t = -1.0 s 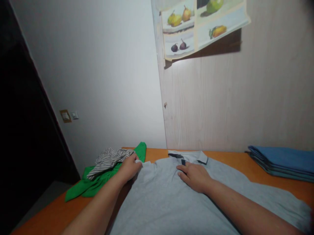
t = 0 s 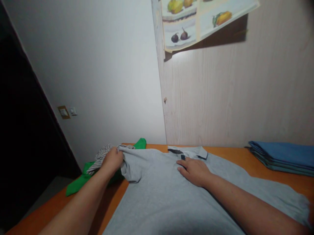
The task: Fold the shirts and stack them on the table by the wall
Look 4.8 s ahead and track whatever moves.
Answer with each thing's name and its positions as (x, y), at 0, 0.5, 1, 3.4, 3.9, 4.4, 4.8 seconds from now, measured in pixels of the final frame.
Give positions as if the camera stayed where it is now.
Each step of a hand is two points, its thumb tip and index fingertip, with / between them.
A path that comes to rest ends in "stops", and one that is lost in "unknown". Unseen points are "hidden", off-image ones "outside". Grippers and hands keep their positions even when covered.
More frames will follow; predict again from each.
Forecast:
light gray polo shirt: (181, 201) (181, 202) (178, 200) (185, 194) (185, 195) (187, 197) (187, 197)
left hand: (122, 152)/(123, 153) (116, 153)/(116, 153) (148, 169)/(147, 171) unknown
right hand: (179, 168)/(177, 163) (179, 168)/(178, 163) (179, 168)/(177, 163) (176, 174)/(177, 167) (183, 158)/(183, 158) (214, 145)/(210, 144) (203, 153)/(201, 153)

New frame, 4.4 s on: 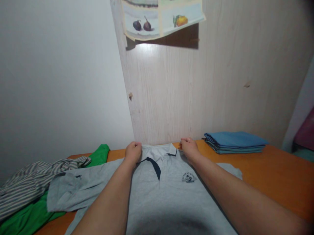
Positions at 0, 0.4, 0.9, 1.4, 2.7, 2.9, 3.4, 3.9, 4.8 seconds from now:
light gray polo shirt: (159, 202) (160, 202) (160, 202) (160, 203) (164, 198) (164, 200) (162, 202) (160, 203) (161, 204)
left hand: (140, 147)/(142, 147) (139, 150)/(141, 147) (136, 155)/(137, 155) (148, 156)/(148, 158) (158, 165)/(159, 169) (162, 169)/(159, 169) (162, 169)/(161, 169) (154, 170)/(155, 169) (158, 168)/(159, 167)
right hand: (181, 142)/(178, 141) (172, 150)/(170, 151) (180, 151)/(179, 150) (170, 151)/(169, 153) (167, 165)/(167, 165) (168, 165)/(166, 163) (167, 169)/(160, 166) (168, 167)/(163, 165) (164, 165)/(160, 160)

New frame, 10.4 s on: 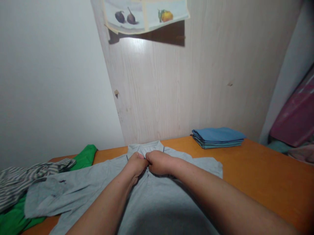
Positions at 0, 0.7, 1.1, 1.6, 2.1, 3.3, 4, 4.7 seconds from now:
right hand: (152, 166)/(149, 164) (153, 164)/(152, 165) (152, 164)/(154, 164) (151, 162)/(152, 164) (154, 163)/(156, 164) (156, 164)/(154, 163) (154, 163)/(154, 164) (157, 149)/(156, 153)

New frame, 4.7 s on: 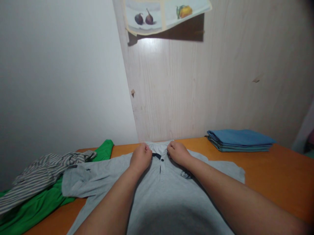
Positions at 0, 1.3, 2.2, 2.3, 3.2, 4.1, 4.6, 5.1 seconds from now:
left hand: (148, 151)/(149, 153) (148, 154)/(149, 141) (160, 158)/(162, 155) (160, 158)/(162, 155) (146, 153)/(148, 150) (177, 166)/(174, 157) stops
right hand: (169, 148)/(168, 152) (164, 160)/(157, 155) (171, 146)/(168, 148) (173, 145)/(170, 145) (177, 145)/(173, 145) (197, 129)/(195, 128) (215, 157)/(217, 157) (222, 161)/(222, 163)

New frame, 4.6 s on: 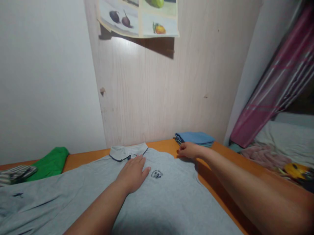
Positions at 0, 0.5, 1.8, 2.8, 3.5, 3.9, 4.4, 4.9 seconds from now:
light gray polo shirt: (133, 204) (134, 200) stops
right hand: (180, 156)/(181, 156) (185, 159)/(185, 161) (196, 148)/(200, 155) (200, 148)/(202, 151) unknown

